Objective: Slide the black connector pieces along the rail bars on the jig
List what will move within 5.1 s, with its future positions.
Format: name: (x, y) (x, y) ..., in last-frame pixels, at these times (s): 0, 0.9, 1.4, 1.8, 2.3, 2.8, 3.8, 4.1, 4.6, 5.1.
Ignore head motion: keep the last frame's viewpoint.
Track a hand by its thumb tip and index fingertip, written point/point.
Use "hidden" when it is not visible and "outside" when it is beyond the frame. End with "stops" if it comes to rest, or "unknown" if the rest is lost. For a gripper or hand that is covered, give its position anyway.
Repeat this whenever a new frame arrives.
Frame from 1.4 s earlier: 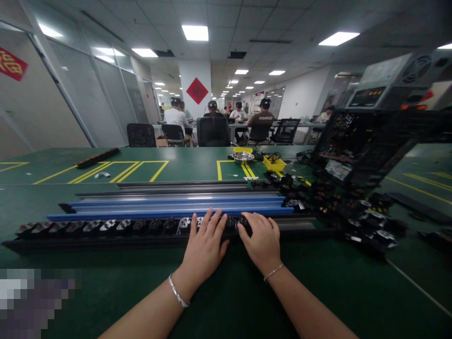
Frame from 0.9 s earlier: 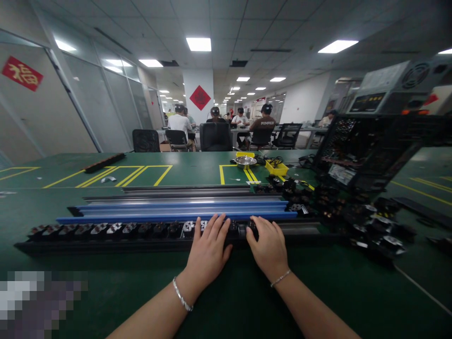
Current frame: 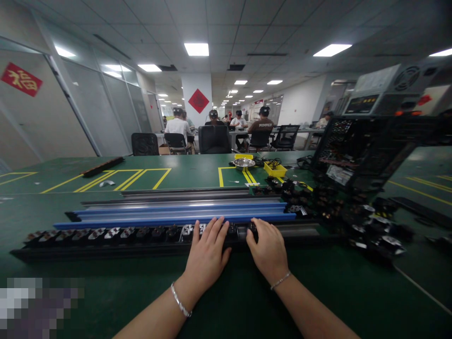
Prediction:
black connector piece: (253, 229) (257, 229) (260, 228) (266, 227) (269, 228) (272, 227) (276, 227) (277, 227) (279, 227) (285, 226)
right hand: (252, 230)/(251, 220) (256, 230)/(256, 220) (258, 230)/(259, 219) (265, 229)/(265, 220) (265, 228)/(266, 221) (268, 228)/(268, 221) (273, 228)/(273, 221) (274, 228)/(273, 221) (276, 228)/(276, 220) (281, 226)/(281, 219)

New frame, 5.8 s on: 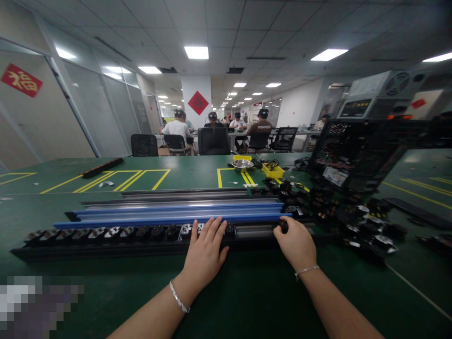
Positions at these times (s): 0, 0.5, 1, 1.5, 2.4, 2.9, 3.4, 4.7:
black connector piece: (284, 226) (288, 225) (292, 225) (296, 224) (303, 224) (306, 224) (310, 224) (320, 223)
right hand: (280, 226)/(280, 219) (283, 225)/(289, 220) (287, 226)/(293, 231) (290, 225)/(297, 231) (296, 225)/(302, 231) (299, 225)/(306, 230) (302, 225)/(309, 228) (309, 223)/(321, 224)

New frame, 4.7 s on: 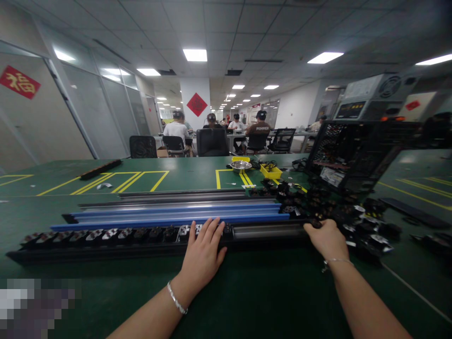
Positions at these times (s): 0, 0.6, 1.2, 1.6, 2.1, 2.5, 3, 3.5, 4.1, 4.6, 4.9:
black connector piece: (316, 223) (319, 224) (325, 224) (328, 224) (331, 223) (333, 224) (330, 224) (325, 214) hidden hidden hidden
left hand: (224, 245)/(226, 224) (224, 245)/(227, 224) (224, 245)/(227, 224) (224, 245)/(226, 224) (224, 245)/(226, 224) (224, 245)/(226, 224) (224, 245)/(226, 224) (224, 245)/(226, 223) (222, 243)/(220, 221) (217, 238)/(217, 222) (216, 237)/(216, 222)
right hand: (306, 223)/(318, 224) (308, 222)/(321, 223) (314, 222)/(328, 223) (316, 222)/(331, 224) (318, 222)/(329, 224) (320, 223)/(328, 224) (319, 223)/(327, 223) (317, 214)/(322, 211) (325, 210)/(320, 205) (226, 234)/(230, 221) (226, 232)/(229, 224)

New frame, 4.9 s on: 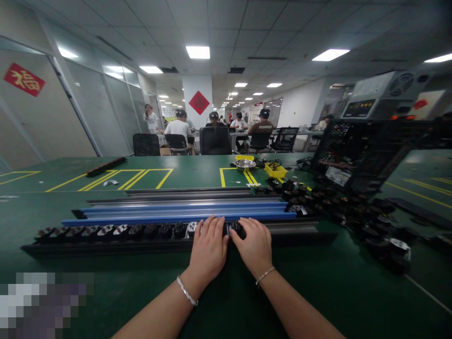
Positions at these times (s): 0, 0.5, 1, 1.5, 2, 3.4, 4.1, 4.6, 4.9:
black connector piece: (238, 228) (241, 228) (245, 228) (249, 227) (251, 227) (260, 226) (263, 227) stops
right hand: (234, 230)/(237, 222) (238, 229)/(240, 222) (243, 228)/(244, 222) (246, 228)/(248, 221) (246, 228)/(252, 223) (257, 226)/(261, 222) (259, 226)/(263, 222) stops

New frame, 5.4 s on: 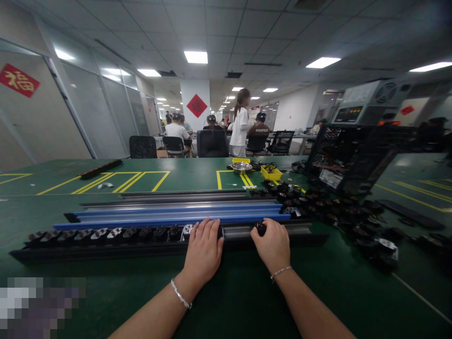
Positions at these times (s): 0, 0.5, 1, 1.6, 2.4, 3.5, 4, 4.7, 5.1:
black connector piece: (261, 229) (264, 228) (266, 228) (270, 227) (274, 227) (280, 228) (280, 227) (285, 227) (287, 227)
right hand: (258, 228)/(262, 223) (260, 228)/(265, 223) (262, 227)/(267, 222) (266, 227)/(270, 223) (270, 226)/(274, 223) (275, 228)/(277, 223) (276, 227)/(278, 223) (279, 226)/(282, 223) (281, 226)/(284, 223)

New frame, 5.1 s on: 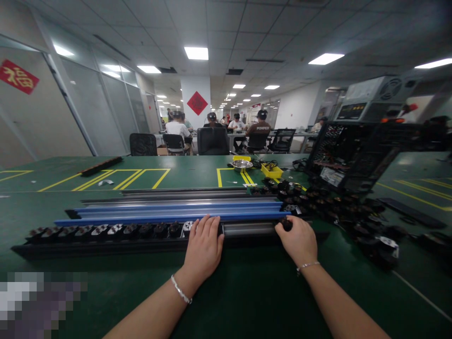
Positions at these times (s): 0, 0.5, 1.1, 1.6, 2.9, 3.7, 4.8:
black connector piece: (287, 224) (290, 224) (291, 224) (294, 224) (299, 224) (303, 224) (309, 223)
left hand: (221, 234)/(221, 219) (221, 235)/(221, 218) (225, 238)/(230, 225) (235, 258)/(247, 239) stops
right hand: (281, 223)/(285, 220) (284, 223)/(287, 221) (285, 223)/(289, 220) (288, 224)/(292, 219) (292, 223)/(296, 219) (295, 222)/(300, 220) (302, 222)/(308, 219)

